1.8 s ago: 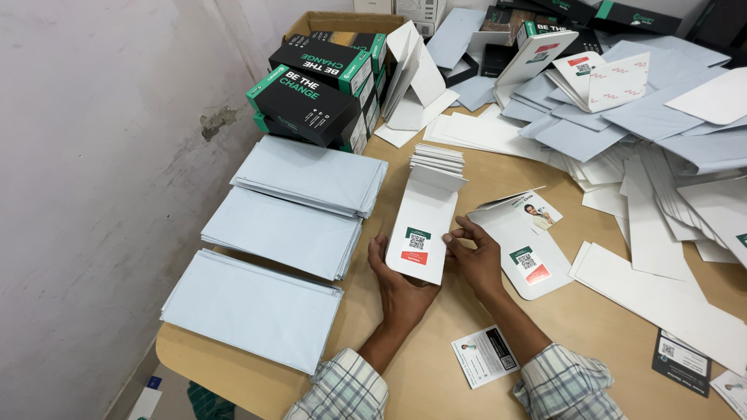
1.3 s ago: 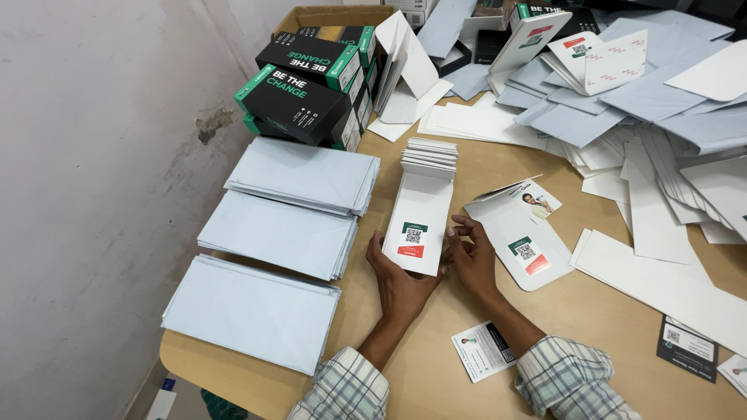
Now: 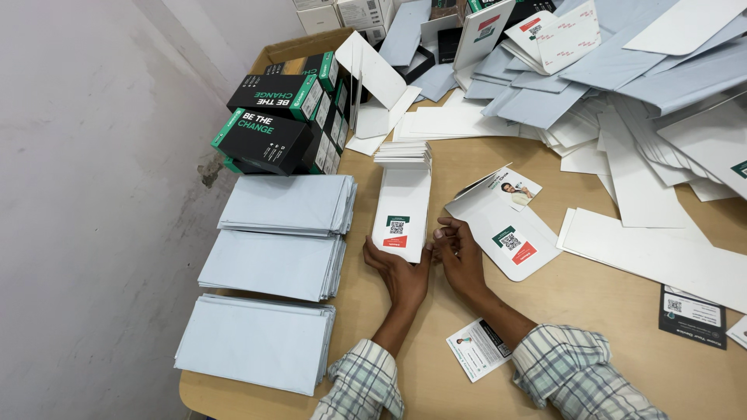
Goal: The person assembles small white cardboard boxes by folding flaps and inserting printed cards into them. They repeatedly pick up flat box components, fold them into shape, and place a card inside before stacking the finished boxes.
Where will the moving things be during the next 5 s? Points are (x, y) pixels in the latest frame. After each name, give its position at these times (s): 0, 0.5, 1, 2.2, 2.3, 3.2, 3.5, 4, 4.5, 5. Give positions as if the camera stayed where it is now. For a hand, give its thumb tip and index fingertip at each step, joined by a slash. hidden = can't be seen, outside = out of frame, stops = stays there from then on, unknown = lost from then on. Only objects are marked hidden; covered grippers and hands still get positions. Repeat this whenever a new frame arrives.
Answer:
stack of white folded cards: (403, 194) (408, 172) (407, 173) (363, 174) stops
white folded card with QR sticker: (402, 213) (403, 190) (401, 192) (397, 191) (397, 191) (397, 191) (397, 191) (397, 191) (397, 191) hidden
white folded card with QR sticker: (502, 230) (502, 230) (500, 210) (480, 232) (473, 234) (470, 239) (483, 239) (501, 218) (547, 155) (522, 166)
white folded card with QR sticker: hidden hidden hidden hidden hidden hidden (442, 232) (449, 220) (408, 204) (391, 218)
small card with photo and green-black side: (515, 189) (515, 189) (515, 189) (498, 191) (490, 198) hidden hidden hidden (494, 184) (494, 184)
left hand: (429, 246)/(366, 236) (429, 220)/(368, 210) (422, 227)/(361, 220) (460, 263)/(429, 230) (464, 265)/(432, 230) (463, 263)/(428, 229) (461, 263)/(426, 230) (458, 257)/(457, 241) (409, 252)/(405, 231) (365, 244)/(366, 226)
right hand: (437, 234)/(439, 222) (439, 234)/(440, 223) (462, 219)/(475, 220) (475, 246)/(522, 184) (472, 245)/(516, 183) (461, 227)/(494, 210) (469, 226)/(489, 212) (506, 188)/(507, 188) (553, 168)/(546, 168) (532, 174)/(525, 173)

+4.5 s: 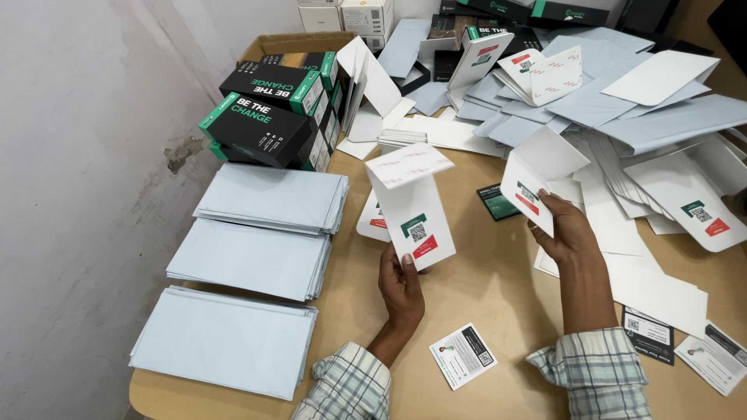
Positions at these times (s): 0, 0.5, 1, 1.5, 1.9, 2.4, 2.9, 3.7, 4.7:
white folded card with QR sticker: (537, 181) (514, 188) (502, 190) (459, 213) (398, 216) (390, 206) (390, 200) (391, 189) (391, 189)
white folded card with QR sticker: (412, 210) (390, 222) (390, 201) (390, 201) (368, 212) hidden hidden hidden hidden
pale blue envelope: (677, 123) (677, 123) (677, 123) (677, 123) (677, 123) (677, 123) (677, 123) (677, 123) (659, 136)
left hand: (408, 256)/(404, 237) (363, 246)/(363, 228) (379, 239)/(350, 227) (377, 231)/(361, 217) (358, 231)/(356, 217) (373, 235)/(352, 219) (390, 241)/(350, 222) (398, 230)/(356, 212) (391, 226)/(349, 212)
right hand: (543, 193)/(535, 193) (524, 196)/(516, 194) (515, 196)/(505, 189) (475, 220)/(467, 199) (418, 269)/(423, 213) (400, 253)/(411, 227) (408, 254)/(410, 217) (442, 241)/(451, 212) (624, 168)/(644, 158)

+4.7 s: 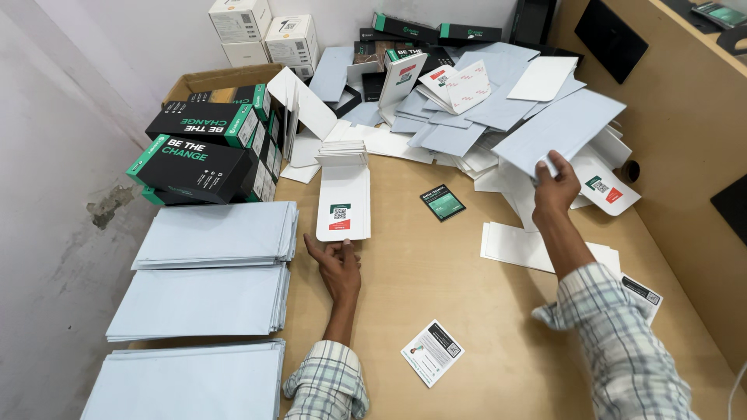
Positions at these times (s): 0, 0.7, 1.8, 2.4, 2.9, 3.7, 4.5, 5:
pale blue envelope: (559, 132) (461, 236) (277, 323) (218, 297) (205, 306) (180, 312) stops
loose bunch of white folded cards: (536, 164) (536, 164) (536, 164) (536, 164) (536, 164) (536, 164) (545, 144) (547, 154)
white folded card with QR sticker: (599, 182) (599, 182) (599, 182) (599, 182) (599, 182) (599, 182) (595, 179) (574, 184)
left hand: (348, 243)/(305, 237) (415, 251)/(417, 243) (253, 355)/(259, 330) (231, 318)/(199, 331) (269, 324)/(225, 323) (444, 291)/(415, 262) (458, 274)/(439, 245) (456, 271)/(441, 247)
right hand: (538, 162)/(552, 151) (450, 273)/(448, 243) (305, 322)/(298, 305) (278, 300)/(283, 272) (273, 298)/(278, 277) (520, 209)/(541, 182) (531, 178)/(579, 149) (517, 180)/(550, 158)

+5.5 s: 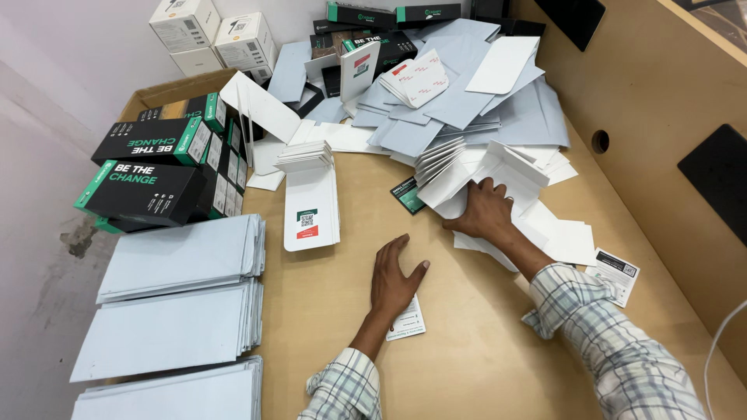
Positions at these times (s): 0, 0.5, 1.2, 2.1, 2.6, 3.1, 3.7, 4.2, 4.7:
loose bunch of white folded cards: (467, 175) (445, 194) (439, 201) stops
white folded card with QR sticker: (496, 222) (463, 241) (330, 252) (296, 220) (297, 219) (297, 219) (297, 219) hidden hidden
white folded card with QR sticker: hidden hidden (454, 223) (454, 223) (445, 219) (445, 228) (348, 245) (295, 246) (299, 225)
left hand: (426, 264)/(405, 237) (392, 259)/(376, 237) (338, 270)/(327, 256) (311, 268)/(290, 256) (312, 268)/(294, 254) (353, 269)/(345, 255) (394, 302)/(347, 271) (312, 289)/(301, 269) (288, 266)/(289, 253)
right hand: (448, 228)/(473, 188) (442, 231)/(462, 187) (359, 270)/(360, 229) (334, 263)/(339, 235) (436, 252)/(455, 206) (437, 261)/(458, 212) (348, 277)/(364, 247) (316, 272)/(326, 253) (427, 266)/(444, 227)

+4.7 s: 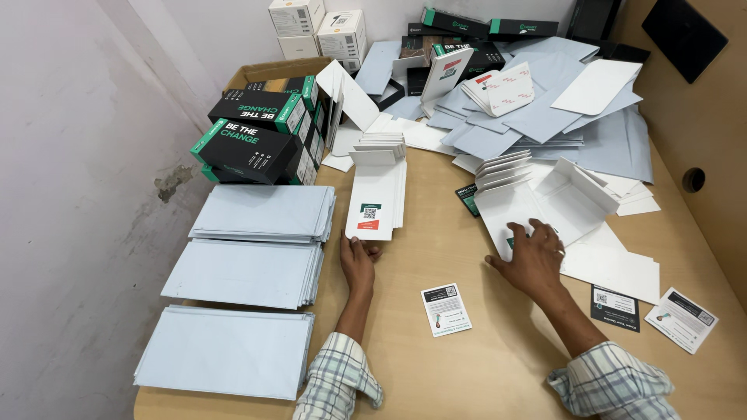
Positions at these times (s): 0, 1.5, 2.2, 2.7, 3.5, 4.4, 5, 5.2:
white folded card with QR sticker: (514, 222) (474, 227) (373, 193) (376, 192) (376, 193) stops
white folded card with QR sticker: hidden hidden (514, 228) (514, 228) (514, 228) (514, 228) (500, 227) (468, 230)
left hand: (355, 237)/(356, 227) (357, 228)/(345, 217) (371, 227)/(345, 218) (371, 221)/(342, 214) (362, 194)/(360, 182) (370, 204)/(360, 192) (410, 255)/(407, 241) (396, 252)/(392, 241)
right hand: (489, 261)/(511, 226) (477, 269)/(495, 237) (370, 220)/(392, 197) (384, 199)/(416, 174) (384, 190)/(404, 181) (436, 228)/(448, 205) (486, 269)/(515, 228) (464, 272)/(488, 232)

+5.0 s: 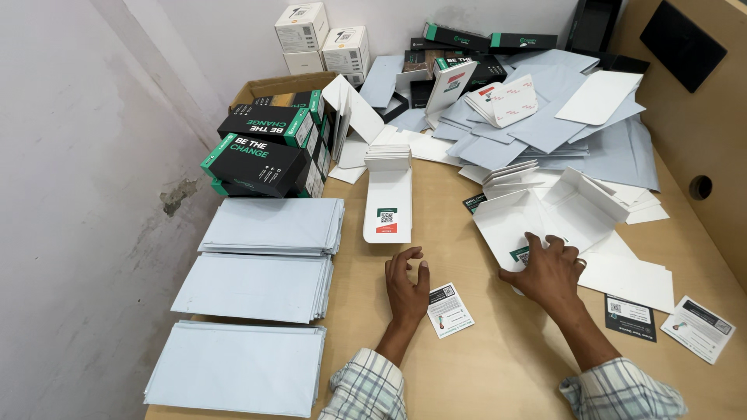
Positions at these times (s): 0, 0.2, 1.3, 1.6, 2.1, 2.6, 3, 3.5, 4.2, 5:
white folded card with QR sticker: (514, 236) (482, 239) (383, 207) (382, 208) (382, 208) (382, 208) hidden hidden hidden hidden
white folded card with QR sticker: hidden (517, 224) (517, 224) (517, 224) (517, 226) (406, 216) (384, 216) (386, 210) (388, 203) (388, 203)
left hand: (424, 264)/(421, 250) (410, 262)/(405, 250) (376, 246)/(361, 234) (378, 244)/(360, 233) (372, 250)/(351, 239) (376, 249)/(372, 231) (367, 248)/(362, 233) (376, 244)/(357, 233) stops
right hand: (500, 278)/(529, 237) (479, 282)/(502, 240) (400, 252)/(405, 227) (432, 247)/(442, 222) (499, 261)/(532, 227) (398, 256)/(421, 228) (391, 260)/(395, 223) (396, 252)/(397, 225) (498, 241)/(523, 212) (508, 255)/(539, 215)

